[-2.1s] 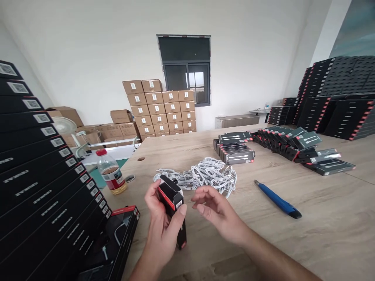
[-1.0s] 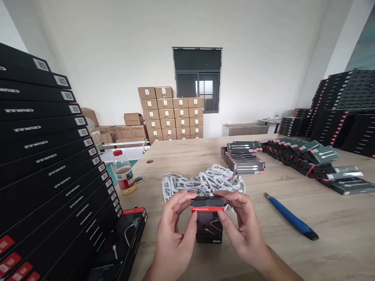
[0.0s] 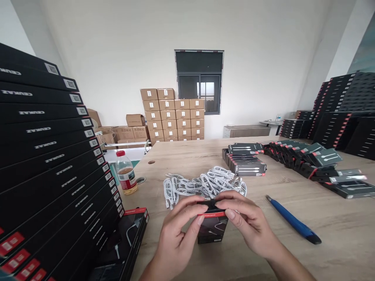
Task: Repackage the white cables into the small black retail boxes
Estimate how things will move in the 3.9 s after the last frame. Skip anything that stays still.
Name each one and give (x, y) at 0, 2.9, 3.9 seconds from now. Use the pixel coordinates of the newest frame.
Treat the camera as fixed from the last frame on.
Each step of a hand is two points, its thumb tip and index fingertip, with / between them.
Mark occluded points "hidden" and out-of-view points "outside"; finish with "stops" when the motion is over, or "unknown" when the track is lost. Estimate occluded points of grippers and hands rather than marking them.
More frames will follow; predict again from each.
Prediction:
small black retail box with red stripe: (212, 222) (109, 257) (109, 257)
small black retail box with red stripe: (251, 169) (251, 169) (239, 167)
left hand: (199, 217)/(208, 209) (206, 228)/(208, 231) (206, 218)/(206, 228)

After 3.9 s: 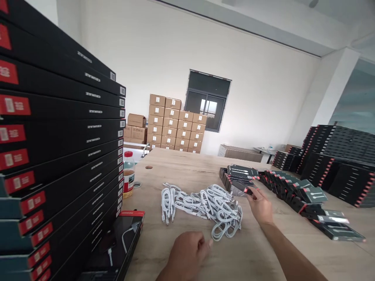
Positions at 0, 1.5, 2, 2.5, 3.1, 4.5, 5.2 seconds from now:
small black retail box with red stripe: (241, 190) (186, 218) (192, 222) (192, 222) (200, 233) hidden (173, 214)
blue utility knife: hidden (243, 213) (211, 236) (211, 234) (213, 228) (221, 225) (220, 272)
left hand: (206, 238)/(204, 250) (177, 206)/(193, 207) (185, 209)/(195, 212) (185, 209)/(197, 211) (194, 214)/(207, 227) unknown
right hand: (246, 194)/(244, 188) (244, 214)/(242, 205) (216, 239)/(206, 227) (216, 236)/(206, 225) (218, 234)/(211, 219) (224, 229)/(218, 215) (216, 264)/(206, 252)

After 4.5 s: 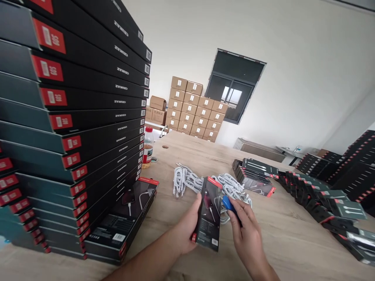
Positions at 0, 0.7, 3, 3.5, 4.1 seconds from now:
small black retail box with red stripe: hidden (183, 186) (199, 185) (197, 189) (191, 182)
blue utility knife: (229, 206) (220, 245) (230, 248) (221, 245) (219, 197)
right hand: (231, 211)/(227, 197) (217, 238)/(209, 226) outside (225, 262)/(223, 239) (214, 199)/(215, 187)

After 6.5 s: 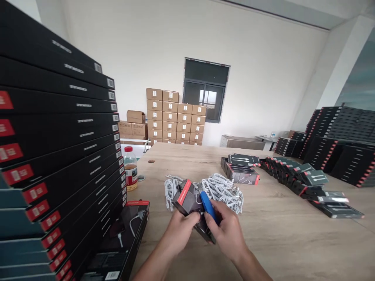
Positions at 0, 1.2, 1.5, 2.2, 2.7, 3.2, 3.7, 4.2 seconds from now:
small black retail box with red stripe: (193, 206) (212, 235) (206, 230) (197, 220) (201, 215) (202, 242) (211, 256) (205, 226)
blue utility knife: (208, 207) (235, 196) (277, 226) (289, 235) stops
clear plastic wrap: hidden (215, 245) (209, 236) (199, 222) (207, 216) (212, 238) (220, 216) (226, 202)
left hand: (201, 213)/(201, 207) (207, 234)/(211, 228) (201, 221)/(204, 218) (199, 206)/(199, 205) (202, 202)/(203, 203) (211, 228)/(212, 224) (210, 268)/(211, 252) (211, 214)/(210, 198)
right hand: (208, 212)/(205, 202) (233, 195)/(234, 191) (270, 219)/(272, 214) (203, 216)/(212, 233) (213, 204)/(217, 222) (213, 217)/(211, 205) (220, 206)/(223, 212) (233, 193)/(233, 194)

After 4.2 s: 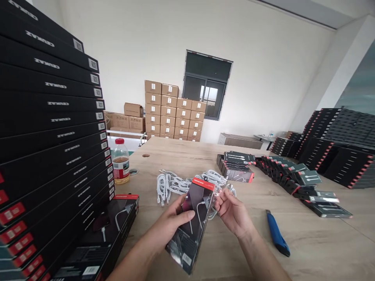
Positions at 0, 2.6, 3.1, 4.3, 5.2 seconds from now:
small black retail box with red stripe: (191, 224) (196, 226) (180, 217) (175, 206) (174, 208)
left hand: (198, 212)/(199, 195) (187, 195)/(192, 202) (175, 190)/(180, 194) (184, 218)/(197, 194) (187, 224)/(207, 203)
right hand: (223, 190)/(224, 192) (323, 225)/(315, 224) (183, 224)/(177, 219) (190, 221)/(186, 218) (195, 225)/(188, 210)

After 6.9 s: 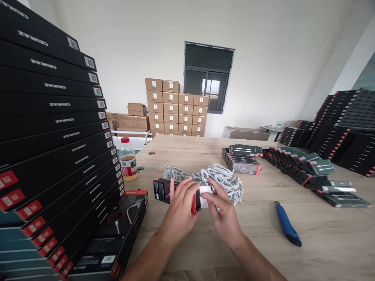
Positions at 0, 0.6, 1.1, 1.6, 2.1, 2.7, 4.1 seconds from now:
small black retail box with red stripe: (175, 195) (172, 196) (179, 197) (177, 196) (175, 203) (171, 226) (171, 224)
black inner tray with white flap: (202, 197) (199, 196) (203, 199) (199, 197) (215, 193) (215, 204) (218, 201)
coiled white cable: hidden hidden hidden hidden (208, 197) (210, 208) hidden
left hand: (195, 203)/(201, 186) (189, 204)/(197, 186) (197, 204)/(204, 189) (195, 203)/(199, 186) (193, 206)/(198, 178) (203, 223)/(202, 196) (203, 222)/(201, 192)
right hand: (211, 200)/(199, 196) (200, 203)/(196, 194) (203, 198)/(204, 207) (203, 199)/(198, 203) (231, 185)/(224, 189) (220, 204)/(216, 198) (234, 182)/(231, 179)

